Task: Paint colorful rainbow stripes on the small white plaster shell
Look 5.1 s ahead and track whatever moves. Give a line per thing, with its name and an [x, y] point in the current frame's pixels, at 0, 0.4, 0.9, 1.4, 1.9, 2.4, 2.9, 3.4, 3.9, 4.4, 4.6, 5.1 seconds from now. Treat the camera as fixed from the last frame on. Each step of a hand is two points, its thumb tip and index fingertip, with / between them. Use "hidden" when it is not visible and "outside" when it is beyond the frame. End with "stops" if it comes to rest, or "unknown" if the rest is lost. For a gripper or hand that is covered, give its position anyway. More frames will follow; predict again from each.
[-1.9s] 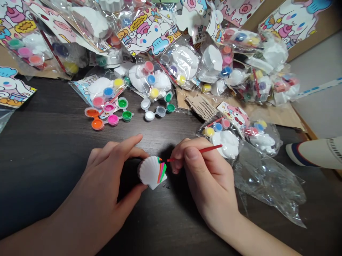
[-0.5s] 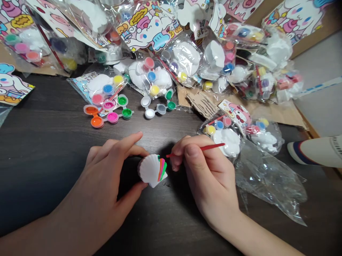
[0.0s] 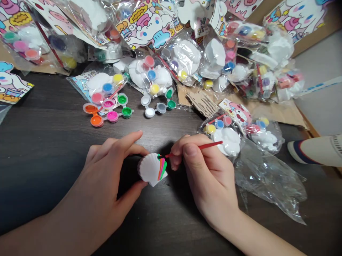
white plaster shell with painted stripes: [153, 169] [151, 172] [151, 172] [151, 172] [151, 172] [151, 172] [151, 171] [151, 171] [151, 171] [150, 172] [149, 171] [145, 167]
thin red paintbrush: [192, 149] [196, 148] [192, 150] [192, 150] [193, 151] [193, 153] [195, 153] [195, 151] [194, 154] [194, 156] [194, 160] [220, 97]
left hand: [134, 167]/[148, 137] [132, 172]/[145, 139] [133, 173]/[144, 138] [133, 172]/[144, 138] [135, 174]/[145, 138] [135, 174]/[144, 138] [136, 174]/[145, 138] [135, 174]/[143, 138] [134, 174]/[144, 138] [131, 174]/[144, 137] [130, 173]/[142, 139] [127, 171]/[136, 140]
right hand: [186, 142]/[177, 159] [189, 142]/[183, 153] [188, 142]/[180, 155] [188, 142]/[180, 156] [188, 143]/[179, 158] [187, 145]/[180, 161] [190, 145]/[182, 161] [190, 144]/[182, 159] [189, 146]/[181, 162] [189, 149]/[179, 167] [188, 150]/[178, 170] [224, 83]/[201, 103]

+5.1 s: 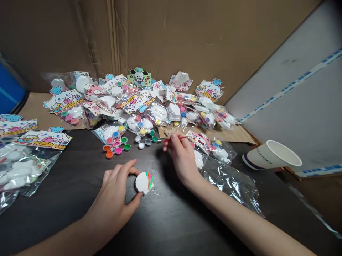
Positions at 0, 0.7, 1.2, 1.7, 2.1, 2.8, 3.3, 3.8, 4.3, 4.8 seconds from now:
thin red paintbrush: [174, 139] [162, 131] [168, 132] [165, 168] stops
left hand: [132, 188]/[137, 165] [133, 188]/[138, 165] [132, 189]/[137, 166] [136, 188]/[140, 165] [136, 184]/[141, 164] [138, 185]/[142, 164] stops
right hand: [171, 134]/[168, 141] [158, 128]/[158, 135] [168, 123]/[167, 130] [163, 163]/[160, 173] [163, 163]/[159, 173] [163, 164]/[160, 173] stops

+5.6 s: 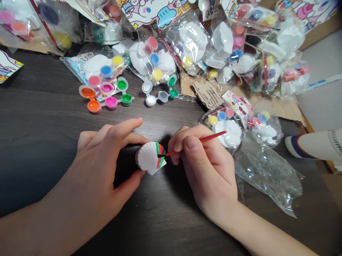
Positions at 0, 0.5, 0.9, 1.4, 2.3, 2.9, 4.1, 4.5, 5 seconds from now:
white plaster shell with painted stripes: [151, 158] [151, 158] [151, 157] [151, 157] [150, 157] [150, 158] [149, 159] [147, 158] [143, 153]
thin red paintbrush: [193, 144] [193, 146] [193, 148] [193, 151] [204, 142] [192, 144] [192, 149] [194, 150] [193, 158]
left hand: [137, 157]/[145, 126] [138, 157]/[146, 126] [139, 157]/[147, 125] [139, 158]/[150, 124] [135, 161]/[150, 119] [136, 159]/[147, 123] [137, 162]/[148, 123] [132, 163]/[142, 124] [130, 161]/[135, 120]
right hand: [187, 137]/[178, 157] [186, 140]/[178, 160] [188, 142]/[178, 162] [186, 145]/[177, 165] [193, 135]/[183, 149] [179, 138]/[177, 152] [177, 144]/[174, 163] [180, 145]/[175, 164] [192, 144]/[181, 158]

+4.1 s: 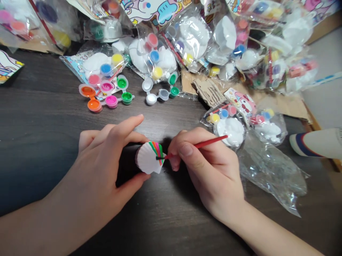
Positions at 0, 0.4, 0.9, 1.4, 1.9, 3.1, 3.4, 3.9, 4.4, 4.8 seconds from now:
white plaster shell with painted stripes: [150, 158] [148, 157] [144, 152] [141, 149] [141, 150] [143, 153] stops
thin red paintbrush: [193, 148] [196, 148] [194, 157] [200, 63] [185, 70] [191, 134] [188, 133] [185, 135] stops
left hand: [138, 161]/[149, 122] [133, 162]/[142, 123] [131, 160]/[135, 119] [126, 155]/[131, 116] [128, 155]/[132, 118] [132, 158]/[134, 117] [131, 160]/[133, 115] [131, 160]/[134, 117] stops
right hand: [178, 143]/[175, 162] [181, 144]/[176, 162] [193, 143]/[182, 157] [198, 41]/[190, 68] [181, 59]/[179, 75] [175, 122]/[167, 141] [179, 121]/[171, 141] [177, 126]/[171, 145] stops

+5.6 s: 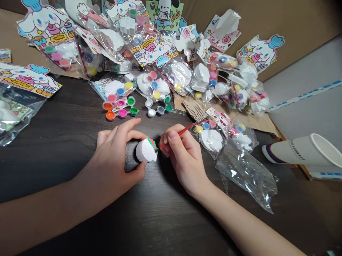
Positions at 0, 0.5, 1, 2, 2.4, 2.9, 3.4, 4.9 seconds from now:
right hand: [169, 129]/[165, 145] [168, 130]/[166, 145] [169, 130]/[167, 146] [169, 131]/[167, 146] [169, 132]/[167, 146] [167, 133]/[166, 148] stops

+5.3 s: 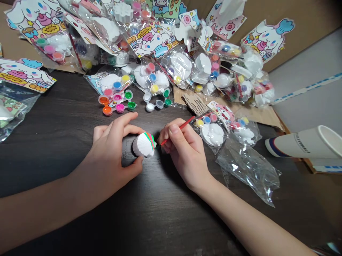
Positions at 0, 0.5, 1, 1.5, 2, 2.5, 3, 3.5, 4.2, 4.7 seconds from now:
thin red paintbrush: [176, 132] [173, 133] [176, 137] [176, 138] [178, 139] [179, 137] [179, 137] [177, 136] [174, 134] [182, 136]
right hand: [168, 123]/[167, 140] [166, 125]/[164, 142] [166, 133]/[162, 147] [164, 135]/[163, 149] [167, 135]/[164, 150] [168, 133]/[164, 148] [167, 133]/[163, 147] [167, 131]/[163, 145] [163, 130]/[160, 143] [172, 128]/[168, 145]

